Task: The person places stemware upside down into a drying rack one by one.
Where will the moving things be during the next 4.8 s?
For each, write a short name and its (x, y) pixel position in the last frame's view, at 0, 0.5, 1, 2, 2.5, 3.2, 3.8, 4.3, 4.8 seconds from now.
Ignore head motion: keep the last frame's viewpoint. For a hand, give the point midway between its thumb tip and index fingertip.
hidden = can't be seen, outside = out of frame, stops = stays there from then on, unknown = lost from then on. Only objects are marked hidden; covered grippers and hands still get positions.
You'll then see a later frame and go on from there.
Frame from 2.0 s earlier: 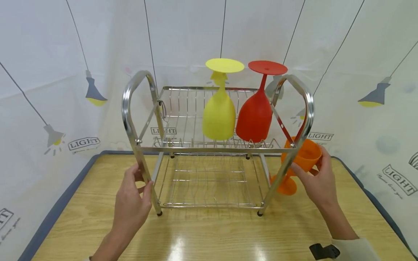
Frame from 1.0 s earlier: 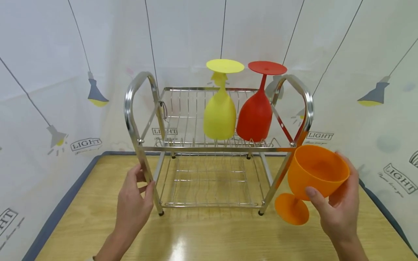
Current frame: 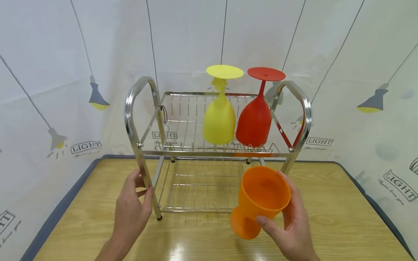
orange plastic goblet: (260, 200) (240, 203) (225, 204) (209, 207) (210, 199) (208, 197) (209, 199) (211, 200) (209, 202)
left hand: (152, 176) (148, 178) (180, 189) (198, 194) (199, 189) (202, 198) (204, 203) (208, 205) (208, 207)
right hand: (265, 190) (246, 193) (230, 195) (217, 206) (221, 206) (219, 203) (217, 202) stops

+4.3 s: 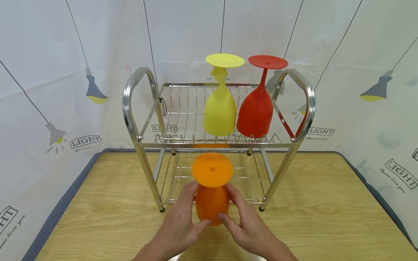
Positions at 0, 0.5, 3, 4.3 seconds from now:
orange plastic goblet: (212, 192) (211, 195) hidden (182, 91)
right hand: (218, 193) (217, 195) (278, 166) (278, 167)

